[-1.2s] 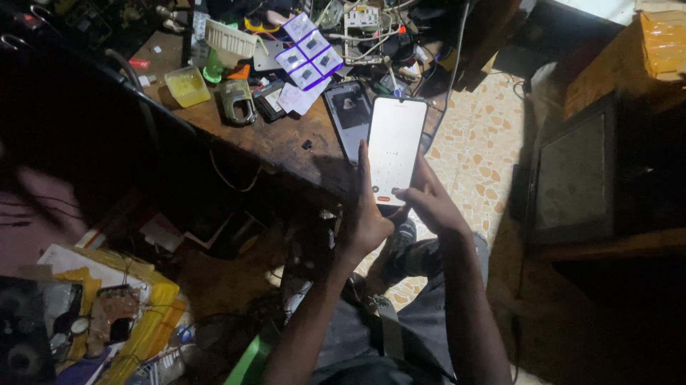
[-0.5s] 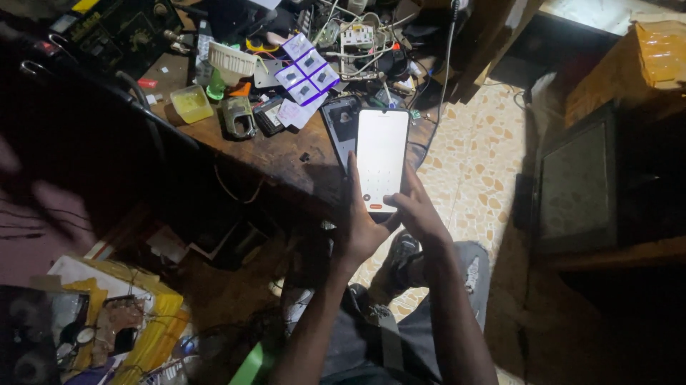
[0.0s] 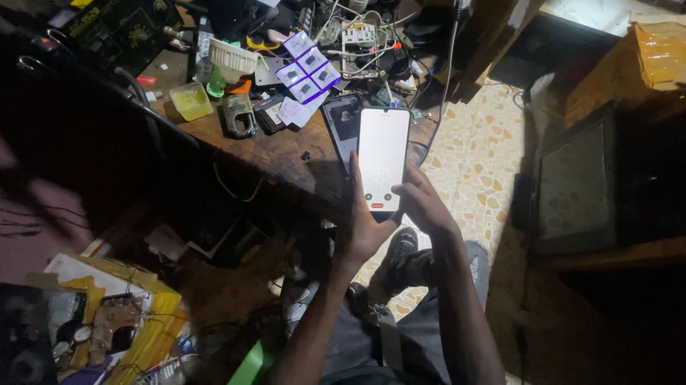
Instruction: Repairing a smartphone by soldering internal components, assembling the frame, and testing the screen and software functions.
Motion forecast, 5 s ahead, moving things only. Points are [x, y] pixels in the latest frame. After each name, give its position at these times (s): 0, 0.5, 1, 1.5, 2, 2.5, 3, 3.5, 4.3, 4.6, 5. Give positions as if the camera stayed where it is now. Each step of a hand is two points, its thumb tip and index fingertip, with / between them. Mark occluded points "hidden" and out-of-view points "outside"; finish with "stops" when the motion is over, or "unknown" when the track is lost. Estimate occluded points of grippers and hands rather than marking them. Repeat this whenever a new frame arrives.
right hand: [390, 193]/[387, 150] [388, 198]/[379, 155] [377, 177]/[377, 156] [384, 194]/[377, 152] [384, 196]/[378, 151] [377, 190]/[378, 150] [370, 166]/[378, 152] [377, 199]/[382, 142] [382, 192]/[388, 142] stops

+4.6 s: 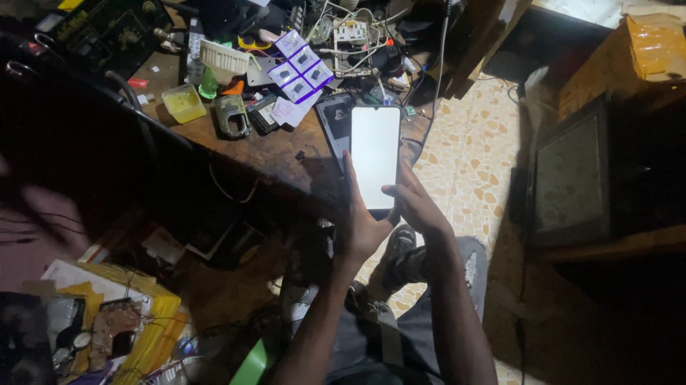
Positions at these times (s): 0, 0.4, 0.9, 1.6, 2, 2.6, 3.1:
smartphone with exposed battery: [375, 159] [375, 160] [379, 158] [377, 160] [376, 164] [360, 154] [380, 161]
left hand: [400, 209]/[347, 150] [399, 207]/[347, 152] [396, 212]/[351, 152] [395, 212]/[346, 152] [397, 213]/[347, 152] [338, 204]/[359, 178] [366, 218]/[395, 202]
right hand: [375, 190]/[383, 140] [375, 191]/[382, 141] [386, 151]/[379, 131] [396, 128]/[379, 114] [398, 133]/[376, 120] [401, 169]/[387, 159] [374, 227]/[385, 219]

